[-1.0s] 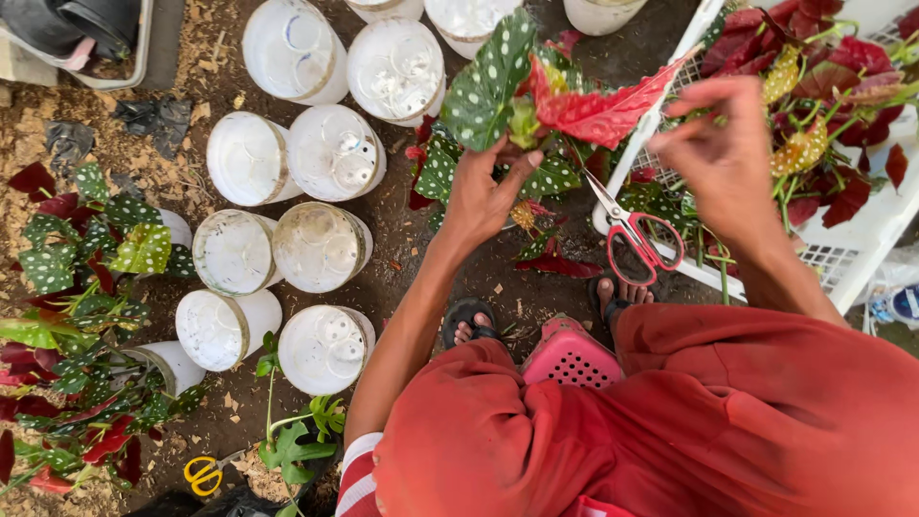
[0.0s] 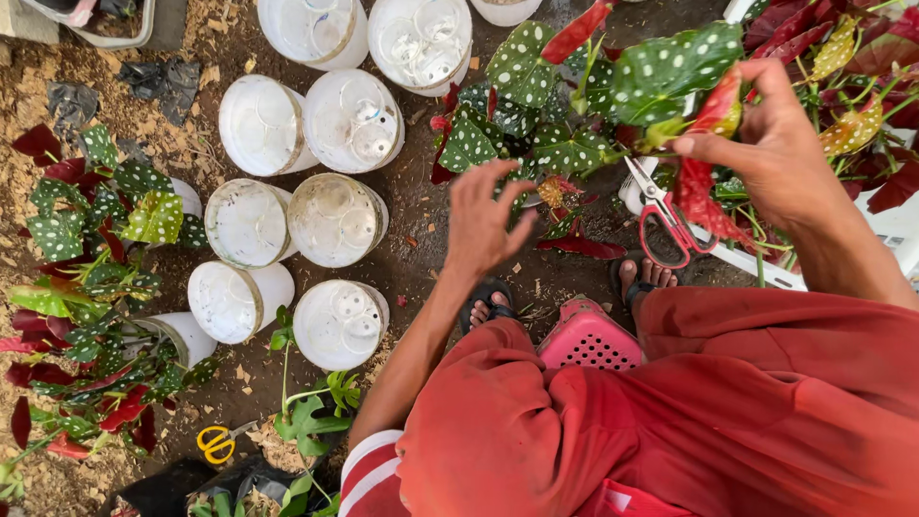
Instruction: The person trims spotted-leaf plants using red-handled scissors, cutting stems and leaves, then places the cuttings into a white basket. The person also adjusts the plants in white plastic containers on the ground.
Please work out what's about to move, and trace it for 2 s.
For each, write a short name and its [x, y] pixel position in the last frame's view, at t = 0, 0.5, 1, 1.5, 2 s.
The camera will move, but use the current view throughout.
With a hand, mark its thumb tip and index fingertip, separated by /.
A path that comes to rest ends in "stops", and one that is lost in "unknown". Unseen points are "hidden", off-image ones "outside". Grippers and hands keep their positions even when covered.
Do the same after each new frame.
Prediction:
spotted begonia cutting with green and red leaves: [686, 109] [600, 222] [588, 170] [582, 176] [554, 175]
left hand: [542, 215]/[535, 177] [544, 192]/[526, 178] [528, 221]/[520, 160] [506, 187]/[507, 175] [501, 161]/[509, 150]
right hand: [679, 143]/[717, 89] [616, 251]/[608, 198] [584, 195]/[613, 158] [584, 202]/[614, 163] [563, 206]/[590, 166]

